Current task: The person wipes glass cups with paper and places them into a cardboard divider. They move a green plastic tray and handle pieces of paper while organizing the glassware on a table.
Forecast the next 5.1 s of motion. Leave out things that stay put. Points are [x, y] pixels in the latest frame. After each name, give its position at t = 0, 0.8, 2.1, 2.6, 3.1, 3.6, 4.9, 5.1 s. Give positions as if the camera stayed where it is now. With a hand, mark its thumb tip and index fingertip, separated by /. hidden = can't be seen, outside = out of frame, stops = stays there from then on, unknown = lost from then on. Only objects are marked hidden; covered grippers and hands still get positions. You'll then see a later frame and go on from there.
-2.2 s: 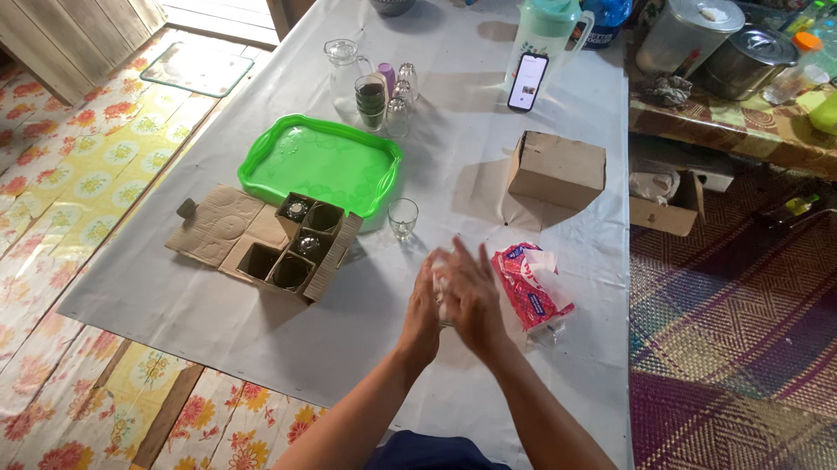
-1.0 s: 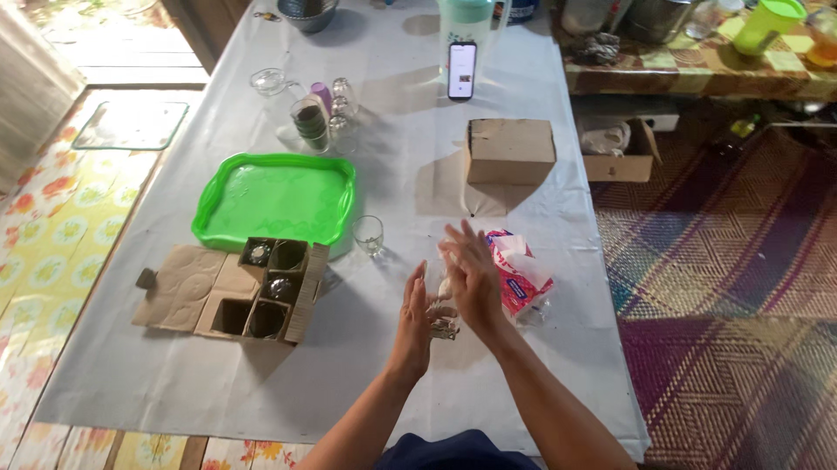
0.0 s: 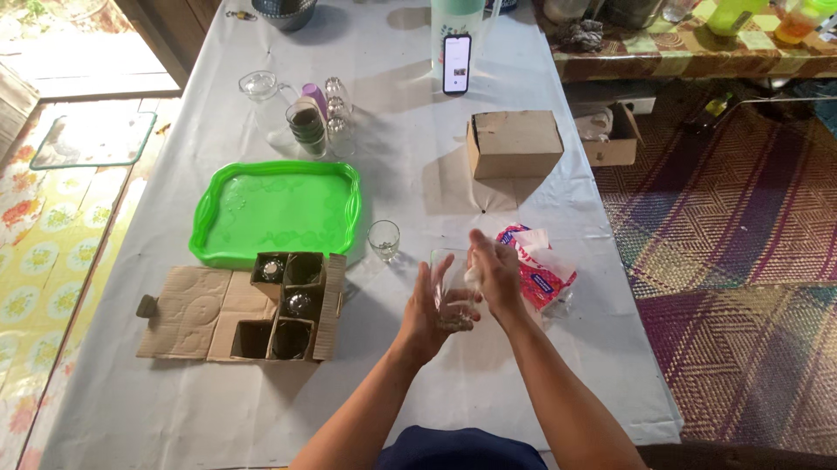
tall clear drinking glass: [452, 287] [438, 267] [429, 291] [443, 275] [429, 275] [440, 257] stops
crumpled white tissue paper: [472, 274] [445, 262] [424, 279] [478, 218] [417, 276] [428, 252] [440, 244] [449, 233]
left hand: [422, 264]/[451, 258] [441, 268]/[421, 236] [414, 268]/[422, 254] [449, 303]/[427, 234] [419, 250]/[418, 263] [425, 266]/[424, 226] [458, 282]/[442, 239] [463, 283]/[437, 235]
right hand: [477, 229]/[476, 264] [437, 240]/[452, 257] [418, 281]/[418, 277] [487, 225]/[495, 206] [434, 309]/[417, 290] [454, 273]/[434, 233] [437, 243]/[444, 225] [440, 246]/[439, 220]

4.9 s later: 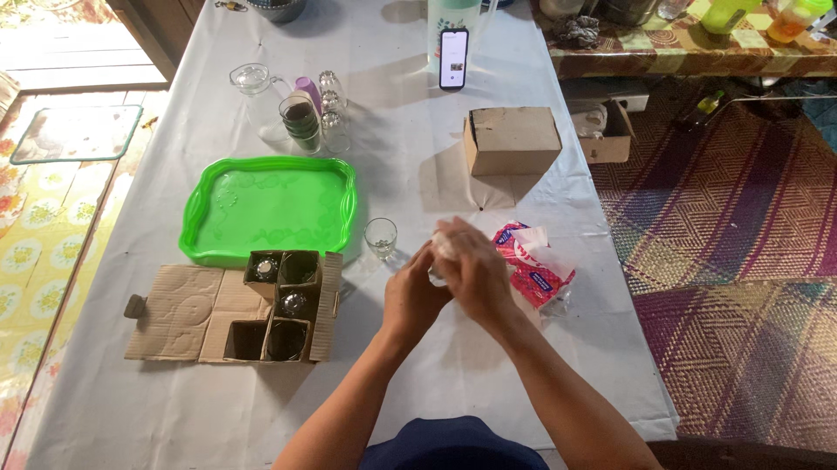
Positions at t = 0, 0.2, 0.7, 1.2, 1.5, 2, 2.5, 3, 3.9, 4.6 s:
tall clear drinking glass: [441, 266] [444, 264] [448, 263] [448, 258] [440, 257] [437, 273] [450, 267] [460, 266] [444, 280] [441, 253]
crumpled white tissue paper: [443, 245] [452, 234] [458, 229] [477, 227] [479, 236] [434, 268] [459, 238] [498, 229] [442, 282] [457, 264]
left hand: [460, 284]/[443, 240] [465, 285]/[439, 236] [468, 291]/[438, 246] [467, 292]/[443, 228] [448, 267]/[425, 228] [423, 256]/[452, 255] [426, 254]/[460, 264] [429, 262]/[461, 262] [424, 246]/[425, 282] [432, 243]/[414, 230]
right hand: [440, 245]/[447, 226] [443, 248]/[441, 221] [449, 224]/[443, 216] [474, 223]/[462, 218] [473, 233]/[466, 233] [434, 259]/[440, 243] [456, 233]/[460, 222] [483, 226]/[491, 209] [430, 320]/[416, 277] [445, 282]/[446, 264]

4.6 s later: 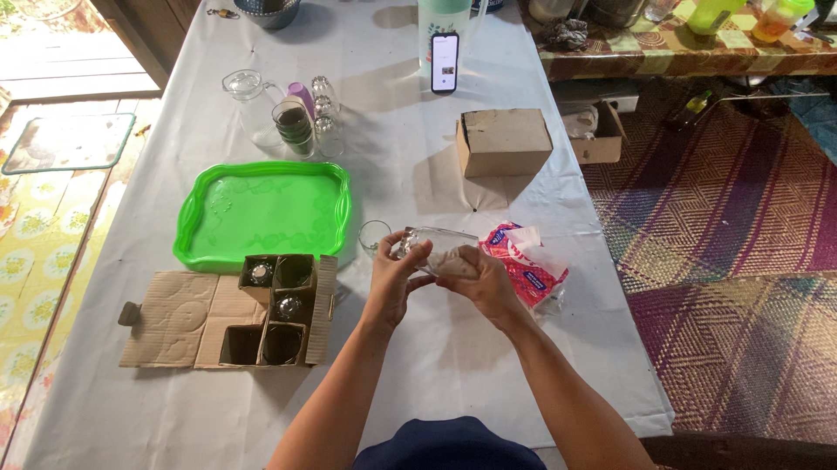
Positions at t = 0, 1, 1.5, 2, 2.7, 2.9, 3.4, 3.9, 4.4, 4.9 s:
tall clear drinking glass: [435, 253] [457, 268] [460, 269] [455, 267] [454, 268] [432, 269] [456, 271] [441, 271] [448, 258] [422, 243]
crumpled white tissue paper: [451, 264] [466, 232] [470, 224] [461, 226] [460, 229] [428, 254] [480, 222] [438, 276] [443, 257] [478, 261]
left hand: [427, 243]/[409, 231] [434, 258]/[460, 259] [431, 260]/[454, 251] [428, 257]/[452, 257] [425, 263]/[447, 256] [412, 258]/[436, 250] [435, 262]/[447, 243] [436, 263]/[429, 263] [433, 272]/[428, 232] [406, 241]/[399, 228]
right hand: [440, 282]/[441, 264] [467, 224]/[473, 211] [471, 215]/[476, 194] [457, 225]/[466, 195] [468, 223]/[471, 206] [431, 267]/[434, 244] [490, 227]/[503, 217] [447, 294]/[426, 262] [458, 278]/[438, 242] [456, 274]/[463, 262]

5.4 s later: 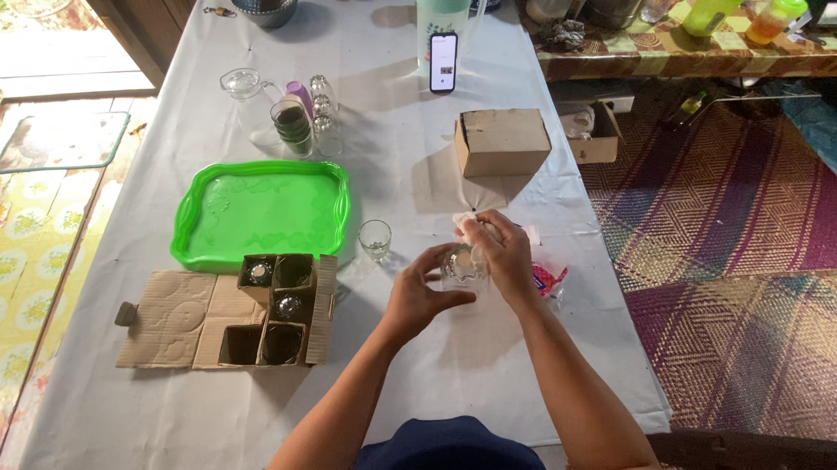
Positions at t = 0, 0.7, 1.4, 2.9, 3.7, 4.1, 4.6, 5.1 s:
tall clear drinking glass: [463, 265] [437, 268] [457, 267] [447, 266] [459, 260] [438, 248] [448, 258] [459, 256]
crumpled white tissue paper: [469, 225] [432, 264] [458, 241] [449, 270] [470, 269] [462, 245] stops
left hand: [470, 297]/[454, 246] [440, 271]/[433, 236] [472, 292]/[450, 249] [435, 245]/[438, 248] [443, 266]/[431, 227] [412, 247]/[408, 238] [430, 257]/[447, 253] [475, 281]/[451, 240]
right hand: [469, 224]/[461, 222] [434, 267]/[434, 258] [460, 242]/[456, 226] [483, 258]/[450, 246] [474, 287]/[453, 255] [473, 243]/[471, 231] [471, 225]/[465, 206] [479, 214]/[477, 231]

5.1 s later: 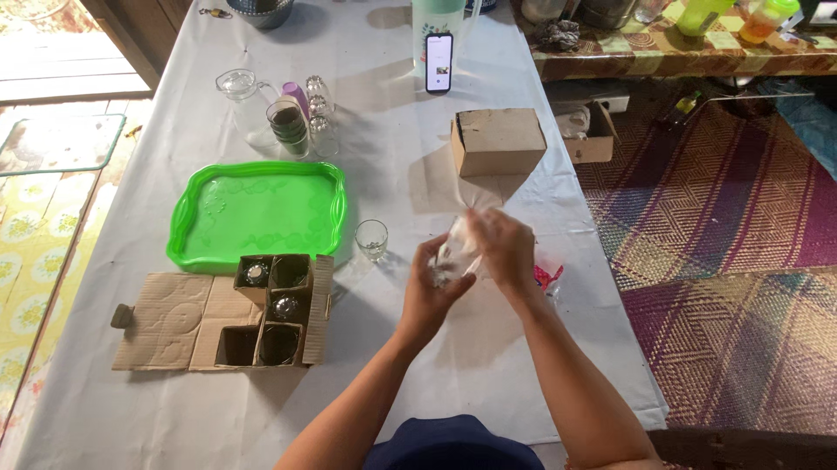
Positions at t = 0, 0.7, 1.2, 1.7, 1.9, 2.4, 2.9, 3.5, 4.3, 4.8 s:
tall clear drinking glass: [456, 252] [459, 267] [476, 268] [490, 272] [485, 275] [451, 293] [465, 310] [309, 316] [219, 299] [237, 299]
crumpled white tissue paper: [463, 238] [461, 257] [480, 271] [510, 266] [497, 263] [481, 285] [476, 268] [359, 273] [265, 282] [283, 279]
left hand: [473, 276]/[449, 236] [472, 287]/[448, 245] [484, 300]/[456, 254] [502, 291]/[469, 254] [495, 300]/[479, 259] [424, 286]/[458, 303] [464, 324]/[457, 308] [336, 339]/[297, 292] [233, 312]/[200, 283] [254, 312]/[222, 281]
right hand: [476, 210]/[475, 227] [460, 237]/[473, 248] [499, 231]/[489, 253] [515, 227]/[510, 253] [495, 238]/[492, 255] [478, 282]/[474, 274] [479, 225]/[470, 238] [364, 229]/[359, 241] [261, 249]/[264, 259] [281, 246]/[282, 257]

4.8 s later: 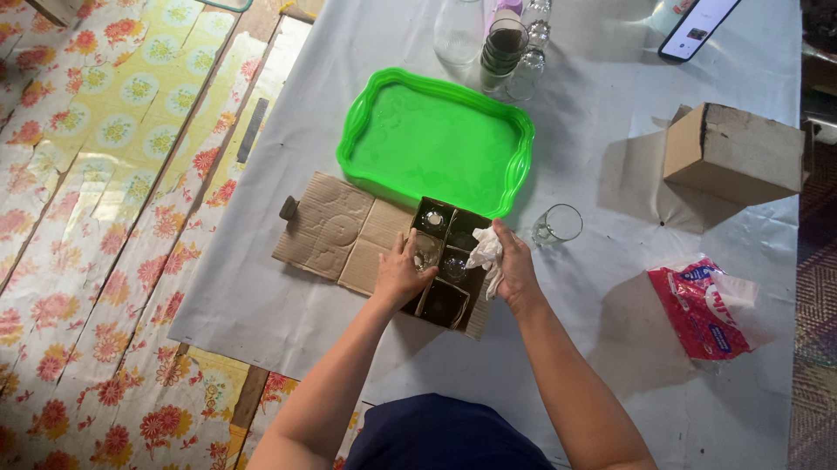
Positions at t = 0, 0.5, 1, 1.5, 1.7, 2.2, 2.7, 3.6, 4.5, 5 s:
crumpled white tissue paper: [485, 255] [537, 272] [637, 321] [727, 346] [732, 349] [739, 335] [730, 344] [762, 346] [774, 336] [821, 353]
left hand: [435, 271]/[410, 227] [519, 266]/[514, 248] [620, 305]/[625, 304] [717, 345]/[714, 322] [725, 329]/[715, 324] [724, 321]/[716, 314] [693, 304]/[686, 296] [759, 333]/[739, 312] [722, 317]/[721, 316] [705, 312]/[709, 312]
right hand: [499, 222]/[486, 228] [562, 281]/[547, 245] [680, 335]/[673, 316] [746, 361]/[749, 317] [754, 367]/[763, 323] [773, 348]/[768, 320] [783, 345]/[766, 323] [791, 353]/[799, 334] outside/[833, 328] [836, 338]/[833, 319]

